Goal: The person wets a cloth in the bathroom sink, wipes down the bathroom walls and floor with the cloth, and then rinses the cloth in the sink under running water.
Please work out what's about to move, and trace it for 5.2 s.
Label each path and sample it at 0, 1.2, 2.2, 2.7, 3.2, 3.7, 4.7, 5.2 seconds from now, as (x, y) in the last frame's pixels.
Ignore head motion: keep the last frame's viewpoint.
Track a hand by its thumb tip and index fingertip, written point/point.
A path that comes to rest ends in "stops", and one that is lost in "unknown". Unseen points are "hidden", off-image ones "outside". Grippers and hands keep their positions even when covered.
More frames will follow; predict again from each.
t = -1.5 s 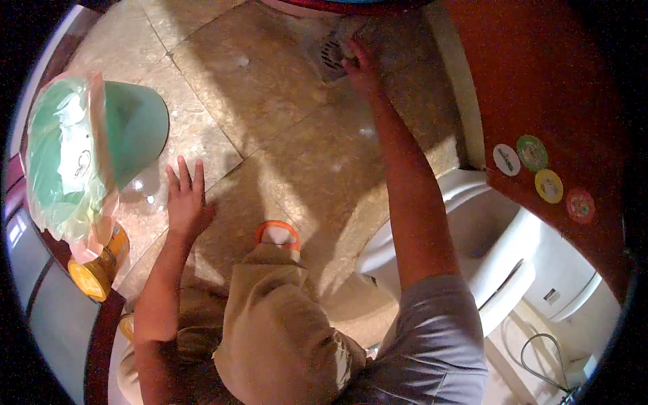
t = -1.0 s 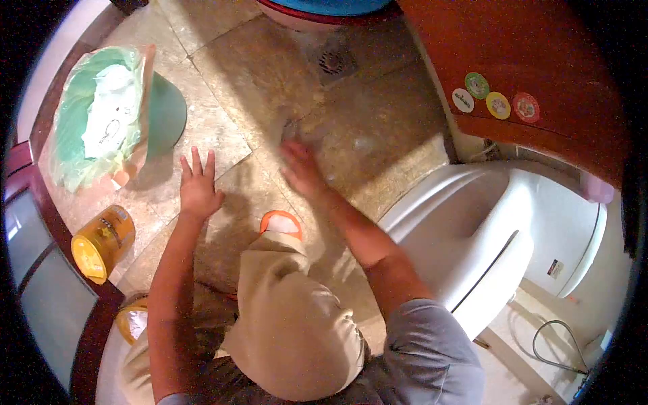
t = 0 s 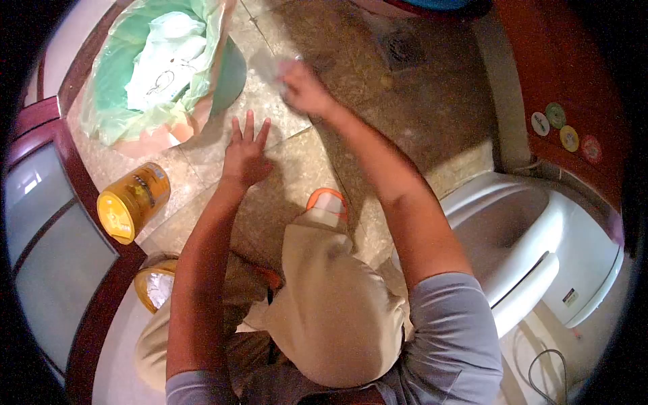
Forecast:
grey cleaning cloth: (268, 69) (352, 136) (445, 129) (314, 114) (337, 142) (294, 143) (106, 279) (75, 272)
green trash bin with plastic liner: (164, 69) (164, 69) (164, 69) (164, 69) (156, 69) (151, 133) (170, 228) (170, 228)
left hand: (265, 161)/(269, 119) (263, 157)/(268, 120) (261, 158)/(265, 121) (258, 157)/(263, 123) (165, 162)/(171, 127) (163, 212)/(165, 203) (98, 303)/(95, 282) (125, 276)/(109, 248)
right hand: (289, 92)/(282, 76) (339, 167)/(344, 155) (436, 142)/(445, 133) (313, 137)/(316, 130) (342, 161)/(344, 158) (323, 132)/(307, 116) (83, 275)/(81, 267) (49, 266)/(48, 266)

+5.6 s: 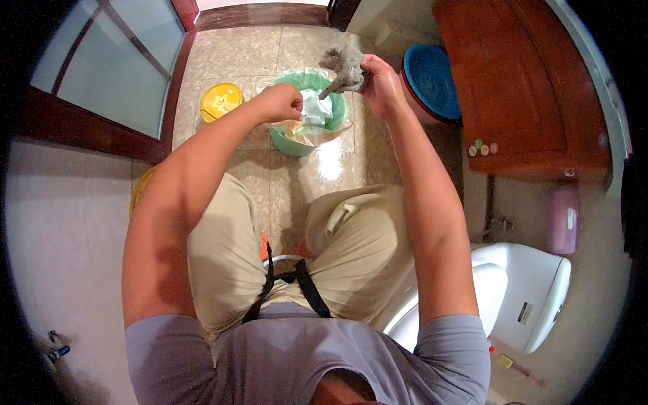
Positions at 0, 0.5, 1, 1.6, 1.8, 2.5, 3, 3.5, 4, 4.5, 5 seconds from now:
grey cleaning cloth: (343, 68) (348, 68) (354, 65) (342, 79) (340, 80) (340, 80) (342, 81) (346, 77) (345, 82) (346, 80) (340, 85)
left hand: (301, 115)/(296, 106) (307, 115)/(301, 108) (306, 77)/(307, 71) (333, 82)/(336, 70) (333, 82)/(334, 71) (300, 86)/(298, 82) (319, 58)/(322, 43) (287, 82)/(286, 80) (298, 74)/(301, 64) (300, 72)/(295, 66) (291, 77)/(298, 63)
right hand: (362, 62)/(359, 61) (365, 60)/(360, 58) (370, 60)/(365, 56) (352, 68)/(349, 66) (347, 70)/(344, 66) (356, 72)/(351, 67) (356, 71)/(349, 66) (363, 69)/(355, 64) (362, 65)/(358, 69) (360, 69)/(355, 67) (349, 78)/(344, 79)

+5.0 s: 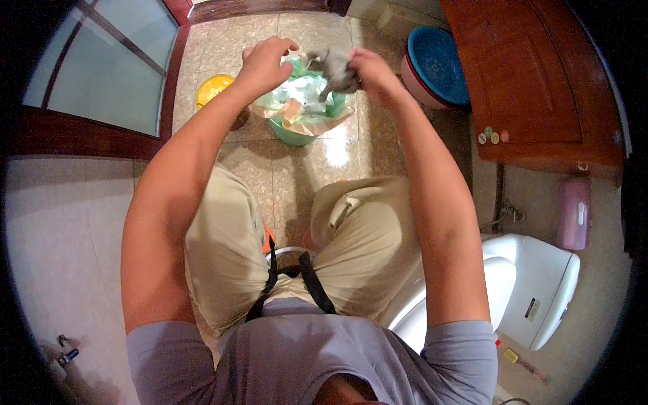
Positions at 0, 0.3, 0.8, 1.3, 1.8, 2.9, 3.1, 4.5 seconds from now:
grey cleaning cloth: (337, 71) (328, 84) (330, 67) (338, 65) (350, 60) (363, 62) (359, 62) (365, 55)
left hand: (284, 65)/(291, 50) (283, 57)/(290, 44) (291, 46)/(294, 39) (298, 54)/(298, 51) (277, 74)/(272, 72) (300, 77)/(298, 64) (306, 60)/(308, 52) (287, 93)/(304, 70)
right hand: (347, 63)/(342, 65) (344, 62)/(338, 62) (357, 45)/(350, 40) (366, 43)/(357, 36) (380, 40)/(371, 31) (394, 42)/(384, 33) (389, 42)/(380, 33) (395, 37)/(391, 33)

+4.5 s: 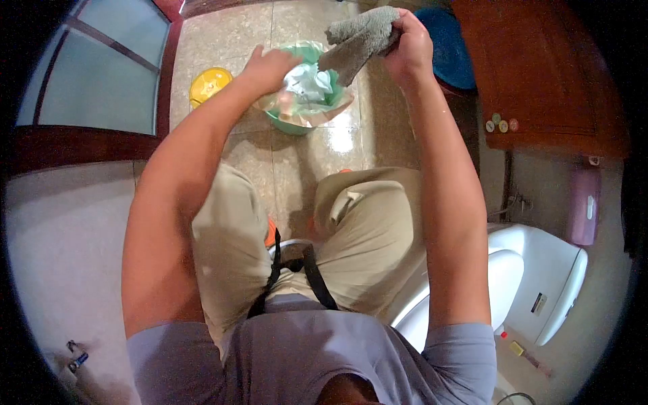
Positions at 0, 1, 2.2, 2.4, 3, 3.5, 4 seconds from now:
left hand: (281, 84)/(297, 59) (292, 136)/(304, 121) (240, 107)/(267, 90) (228, 110)/(258, 95) (218, 111)/(237, 91) (265, 49)/(277, 33) (287, 91)/(295, 73)
right hand: (392, 20)/(387, 15) (391, 21)/(388, 19) (390, 19)/(381, 13) (388, 17)/(381, 13) (378, 14)/(371, 10) (384, 17)/(378, 13) (386, 18)/(380, 14)

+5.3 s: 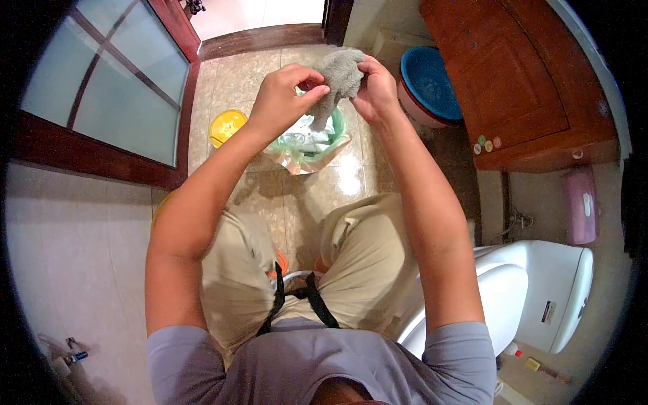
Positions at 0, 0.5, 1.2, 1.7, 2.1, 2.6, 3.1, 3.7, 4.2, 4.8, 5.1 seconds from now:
grey cleaning cloth: (336, 81) (349, 78) (361, 88) (425, 214) (418, 208) (325, 175) (426, 220) (393, 262) (386, 269) (347, 183) (352, 200)
green trash bin with plastic liner: (307, 134) (307, 134) (304, 130) (303, 135) (301, 137) (295, 129) stops
left hand: (323, 89)/(319, 81) (295, 94)/(292, 93) (283, 110)/(280, 87) (280, 137)/(273, 134) (277, 139)/(276, 134) (270, 138)/(271, 137) (264, 139)/(268, 142) (259, 136)/(263, 139) (262, 137)/(266, 140) stops
right hand: (360, 62)/(350, 52) (376, 60)/(367, 48) (385, 57)/(375, 51) (428, 202)/(430, 202) (414, 203)/(419, 207) (335, 185)/(329, 175) (425, 228)/(429, 215) (379, 266)/(394, 263) (389, 258)/(391, 275) (337, 199)/(340, 187) (353, 213)/(349, 206)

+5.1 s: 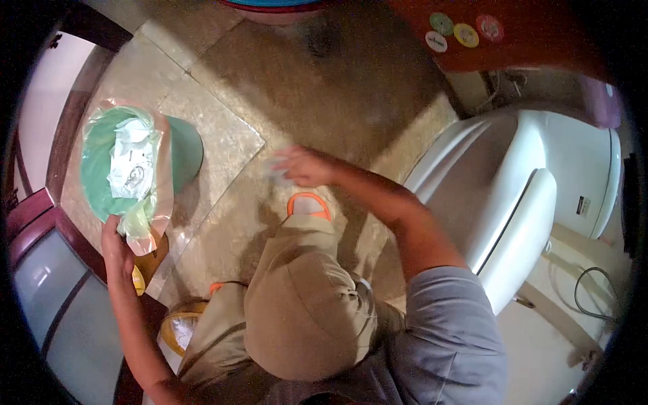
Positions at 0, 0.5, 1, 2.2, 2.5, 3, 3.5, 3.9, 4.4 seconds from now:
grey cleaning cloth: (280, 167) (394, 99) (329, 42) (268, 72) (227, 216) (368, 102) (336, 173) (140, 384) hidden
green trash bin with plastic liner: (138, 169) (140, 168) (137, 169) (138, 169) (137, 168) (152, 158) (201, 138) (215, 138) hidden
left hand: (119, 215)/(123, 206) (119, 218)/(120, 207) (119, 221)/(122, 214) (119, 216)/(121, 207) (116, 213)/(122, 209) (115, 191)/(114, 175) (154, 171)/(155, 134) (178, 174)/(168, 149) unknown
right hand: (293, 182)/(283, 177) (397, 101)/(409, 101) (311, 46)/(336, 36) (253, 84)/(254, 63) (236, 219)/(220, 219) (361, 113)/(352, 101) (353, 166)/(331, 132) unknown

